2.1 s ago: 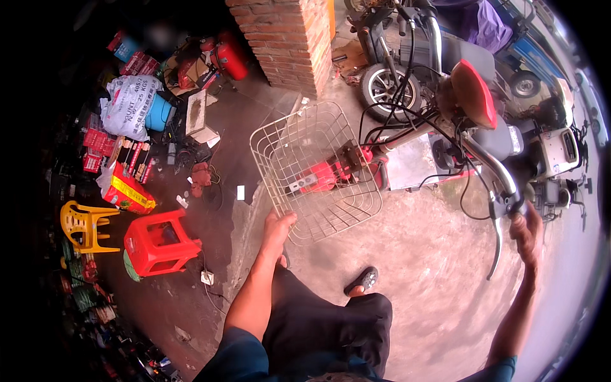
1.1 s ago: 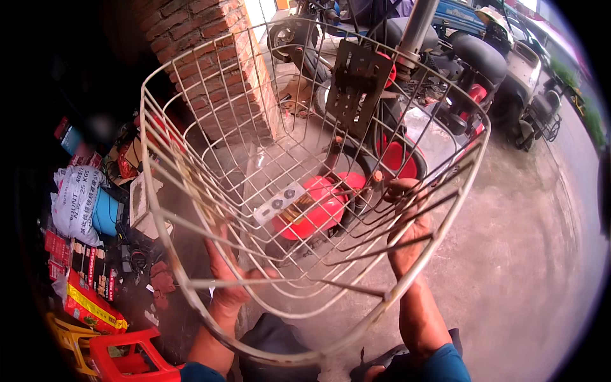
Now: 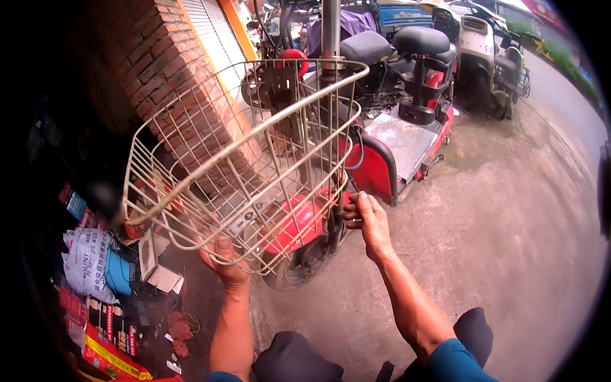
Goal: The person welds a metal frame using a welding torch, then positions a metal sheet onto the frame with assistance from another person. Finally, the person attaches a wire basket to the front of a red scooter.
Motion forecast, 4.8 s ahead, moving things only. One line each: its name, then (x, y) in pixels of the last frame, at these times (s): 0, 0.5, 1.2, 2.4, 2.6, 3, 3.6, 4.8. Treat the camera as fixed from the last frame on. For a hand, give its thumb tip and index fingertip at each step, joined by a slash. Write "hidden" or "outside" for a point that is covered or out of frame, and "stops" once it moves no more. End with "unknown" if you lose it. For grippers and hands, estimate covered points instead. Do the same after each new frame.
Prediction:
wire basket: (250, 167) (235, 133) (240, 138) (244, 129) (240, 132) (232, 137) (226, 121) (244, 138)
left hand: (217, 237)/(200, 210) (209, 205)/(187, 181) (207, 213)/(188, 189) (198, 207)/(188, 185) (204, 207)/(192, 187) (201, 215)/(193, 191) (180, 212)/(188, 185) (220, 206)/(195, 179)
right hand: (362, 192)/(350, 196) (349, 156)/(324, 159) (340, 169)/(320, 171) (341, 161)/(323, 170) (349, 151)/(340, 157) (322, 92)/(325, 84) (323, 94)/(329, 94) (328, 74)/(322, 81)

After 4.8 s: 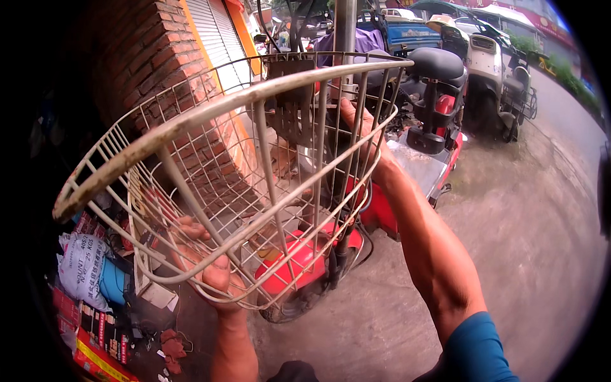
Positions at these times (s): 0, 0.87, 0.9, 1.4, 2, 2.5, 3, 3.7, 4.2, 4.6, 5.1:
wire basket: (243, 177) (244, 170) (242, 171) (249, 191) (243, 200) (241, 186) (228, 191) (231, 191) (235, 196) (237, 207) (241, 186)
left hand: (215, 257)/(187, 221) (219, 252)/(198, 222) (219, 254)/(198, 223) (223, 244)/(201, 211) (201, 234)/(196, 210) (193, 231)/(194, 210) (200, 259)/(191, 231) (189, 252)/(189, 224) (192, 252)/(191, 223) (204, 260)/(192, 230) (205, 263)/(189, 231)
right hand: (343, 99)/(335, 106) (330, 116)/(348, 109) (329, 117)/(347, 108) (362, 155)/(370, 137) (321, 273)/(326, 286) (311, 266)/(302, 269) (313, 272)/(303, 275) (312, 273)/(300, 275) (331, 250)/(335, 242) (331, 243)/(331, 238) (331, 244)/(333, 240)

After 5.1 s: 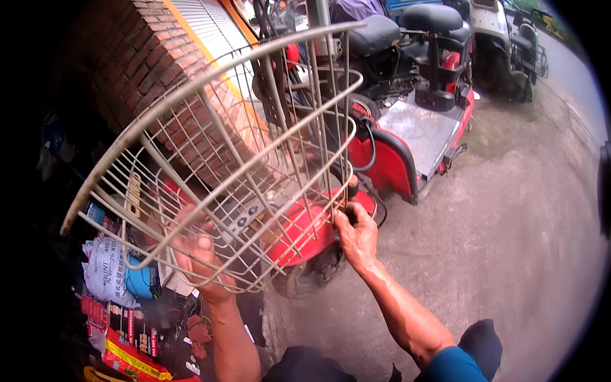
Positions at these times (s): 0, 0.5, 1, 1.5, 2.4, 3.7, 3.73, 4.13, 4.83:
wire basket: (229, 162) (236, 178) (206, 140) (225, 182) (216, 139) (224, 138) stops
left hand: (199, 239)/(187, 212) (218, 282)/(194, 240) (133, 196)/(157, 214) (161, 243)/(177, 241) (135, 197)/(153, 202) (148, 193)/(156, 204) (147, 192)/(156, 203) (107, 250)/(144, 279) unknown
right hand: (335, 214)/(339, 210) (401, 156)/(381, 173) (365, 56)/(373, 96) (323, 118)/(320, 130) (318, 100)/(316, 116) (525, 180)/(522, 196) (534, 189)/(531, 203) (560, 164)/(556, 189) (541, 196)/(537, 213)

